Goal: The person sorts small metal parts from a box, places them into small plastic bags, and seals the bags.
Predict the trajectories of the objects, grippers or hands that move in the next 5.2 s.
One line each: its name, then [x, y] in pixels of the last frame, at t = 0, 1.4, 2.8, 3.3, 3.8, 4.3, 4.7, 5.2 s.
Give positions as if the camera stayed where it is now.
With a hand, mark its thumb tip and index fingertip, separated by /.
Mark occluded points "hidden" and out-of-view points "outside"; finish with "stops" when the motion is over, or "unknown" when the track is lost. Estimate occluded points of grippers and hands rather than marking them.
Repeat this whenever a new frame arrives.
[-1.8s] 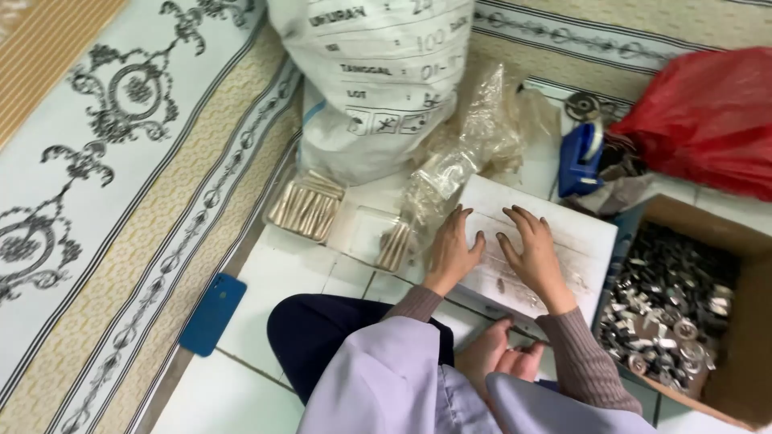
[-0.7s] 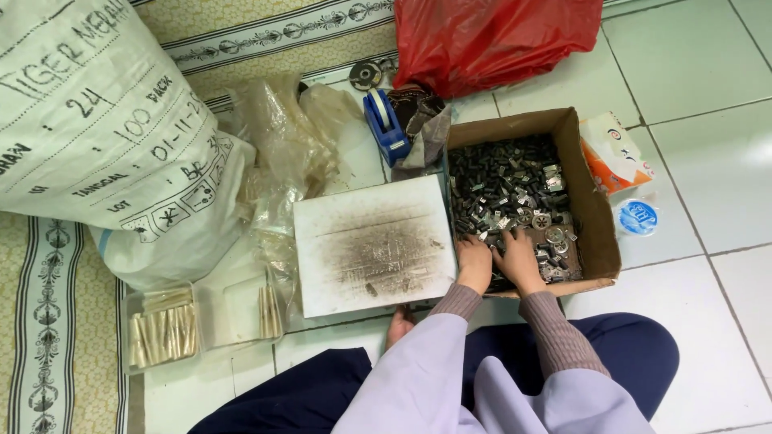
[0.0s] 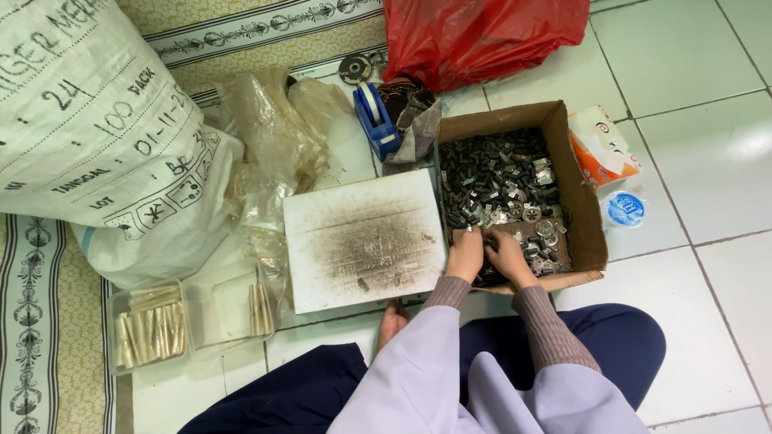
small silver metal piece: hidden [491, 223] [496, 222] [474, 215] [367, 252] [363, 252] [374, 251] [374, 251]
left hand: [472, 244]/[475, 237] [495, 221]/[493, 219] [495, 227]/[494, 222] [473, 222]/[472, 219] [364, 257]/[362, 255] [362, 262]/[357, 247] [462, 243]/[462, 228] [483, 263]/[485, 255]
right hand: [486, 247]/[486, 235] [494, 233]/[495, 222] [497, 222]/[498, 226] [478, 217]/[479, 212] [378, 250]/[382, 245] [382, 242]/[380, 237] [500, 238]/[502, 224] [503, 263]/[511, 242]

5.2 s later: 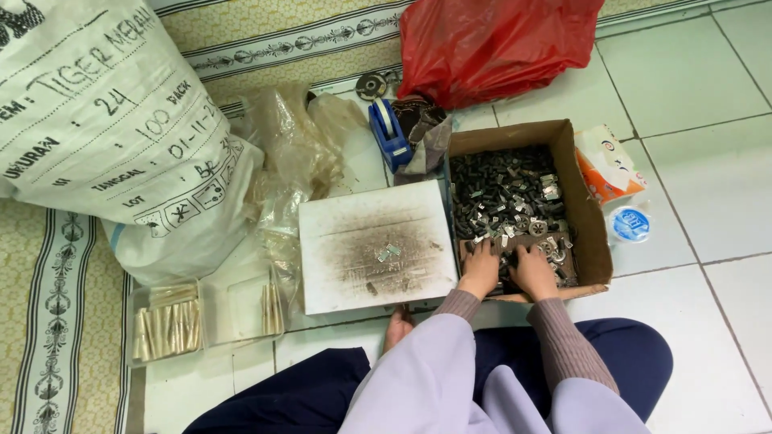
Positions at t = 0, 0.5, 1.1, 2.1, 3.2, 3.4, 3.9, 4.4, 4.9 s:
small silver metal piece: hidden hidden [518, 237] [516, 238] [392, 248] stops
left hand: [492, 269]/[493, 262] [497, 267]/[492, 260] [519, 249]/[515, 240] [514, 248]/[511, 241] [383, 258]/[379, 240] [380, 257]/[372, 239] [478, 242]/[477, 232] [486, 269]/[489, 252] [487, 270]/[485, 249]
right hand: [511, 270]/[520, 250] [521, 241]/[521, 244] [521, 236]/[520, 236] [519, 236]/[521, 224] [397, 265]/[391, 249] [399, 262]/[396, 245] [511, 230]/[513, 223] [499, 271]/[508, 257] [507, 270]/[513, 262]

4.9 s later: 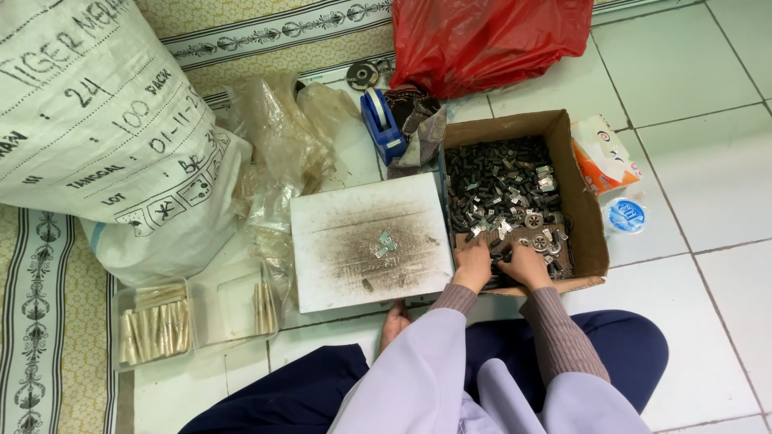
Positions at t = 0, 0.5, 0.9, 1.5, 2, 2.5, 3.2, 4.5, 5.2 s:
small silver metal piece: hidden hidden [512, 227] [501, 228] [403, 230] [379, 247] hidden hidden hidden
left hand: [482, 264]/[479, 243] [487, 266]/[487, 255] [483, 262]/[483, 252] [497, 232]/[495, 232] [362, 255]/[363, 251] [372, 255]/[363, 244] [492, 247]/[489, 225] [498, 238]/[496, 230] [505, 243]/[498, 231]
right hand: [501, 264]/[507, 255] [505, 255]/[508, 250] [512, 234]/[516, 222] [501, 234]/[507, 221] [410, 231]/[403, 225] [392, 258]/[385, 242] [511, 247]/[523, 236] [516, 236]/[514, 233] [515, 236]/[512, 231]

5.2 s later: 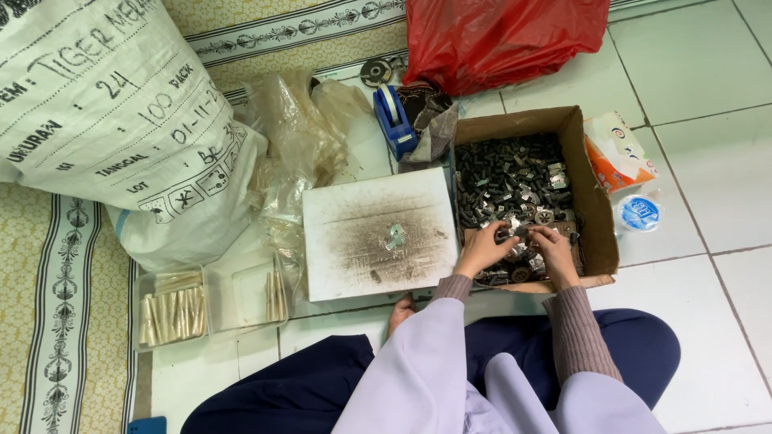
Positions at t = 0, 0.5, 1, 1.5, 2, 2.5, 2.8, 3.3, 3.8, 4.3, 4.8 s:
small silver metal piece: [522, 230] [514, 230] [509, 228] [474, 231] [387, 244] [390, 240] hidden hidden hidden hidden hidden
left hand: [517, 239]/[510, 227] [509, 237]/[508, 232] [502, 229]/[498, 225] [468, 237]/[468, 233] [390, 256]/[381, 250] [383, 255]/[379, 242] [469, 238]/[465, 223] [483, 256]/[480, 259] [483, 258]/[479, 256] [500, 242]/[493, 236] [504, 243]/[496, 240]
right hand: [528, 232]/[525, 228] [519, 236]/[518, 229] [514, 236]/[514, 233] [484, 231]/[480, 225] [397, 256]/[390, 242] [424, 242]/[415, 229] [510, 228]/[512, 220] [508, 254]/[519, 243] [511, 241]/[521, 231] [525, 231]/[524, 222] [510, 239]/[510, 226]

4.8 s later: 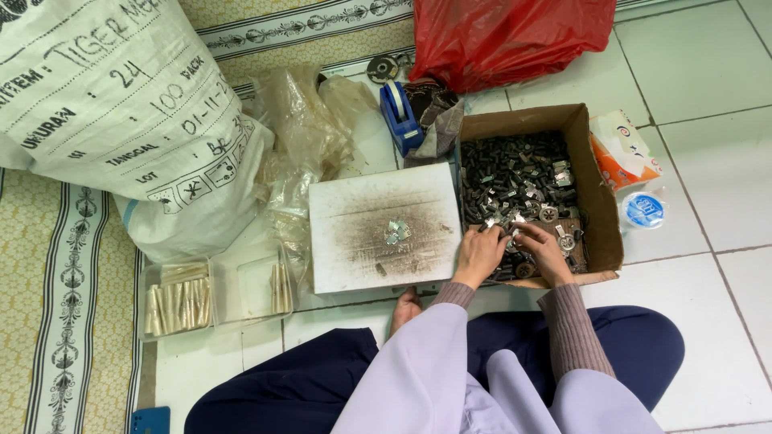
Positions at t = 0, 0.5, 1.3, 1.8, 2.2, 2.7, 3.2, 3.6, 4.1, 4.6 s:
small silver metal piece: [514, 233] [522, 228] [426, 227] [392, 238] [392, 239] hidden hidden hidden hidden hidden
left hand: [507, 239]/[499, 236] [511, 241]/[506, 228] [389, 235]/[384, 237] [396, 251]/[380, 241] [394, 253]/[384, 237] [473, 237]/[471, 224] [494, 256]/[487, 248] [494, 256]/[489, 261] [512, 236]/[511, 233] [514, 241]/[509, 232]
right hand: [513, 235]/[513, 222] [526, 227]/[523, 224] [429, 232]/[425, 223] [402, 254]/[393, 238] [403, 248]/[399, 232] [513, 232]/[519, 226] [507, 254]/[517, 235] [507, 253]/[515, 243] [521, 235]/[520, 221] [515, 236]/[513, 230]

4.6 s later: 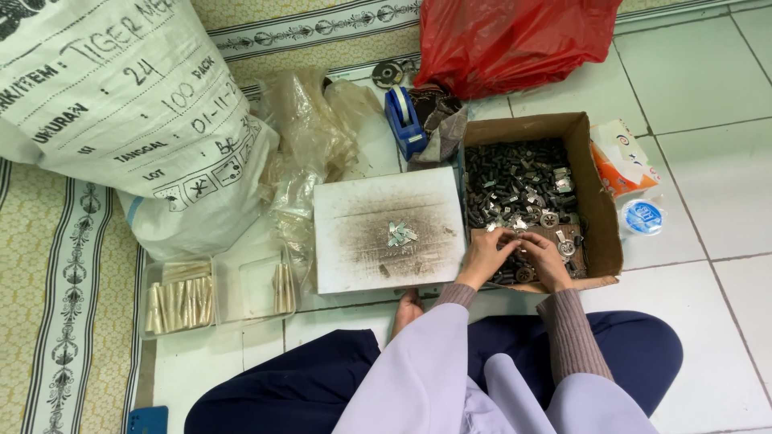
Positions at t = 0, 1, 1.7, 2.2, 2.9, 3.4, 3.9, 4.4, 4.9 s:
small silver metal piece: [517, 236] [402, 237] [409, 238] hidden hidden hidden hidden hidden hidden
left hand: [517, 244]/[512, 235] [399, 245]/[393, 237] [419, 238]/[414, 224] [495, 262]/[488, 245] [497, 264]/[495, 259] [496, 264]/[497, 249] [510, 245]/[508, 235] [517, 236]/[514, 237] [515, 240]/[508, 241]
right hand: [518, 240]/[515, 234] [415, 241]/[414, 235] [500, 224]/[500, 218] [518, 253]/[536, 238] [520, 253]/[535, 253] [515, 255]/[528, 247] [531, 235]/[533, 226] [517, 241]/[519, 228] [513, 241]/[515, 234]

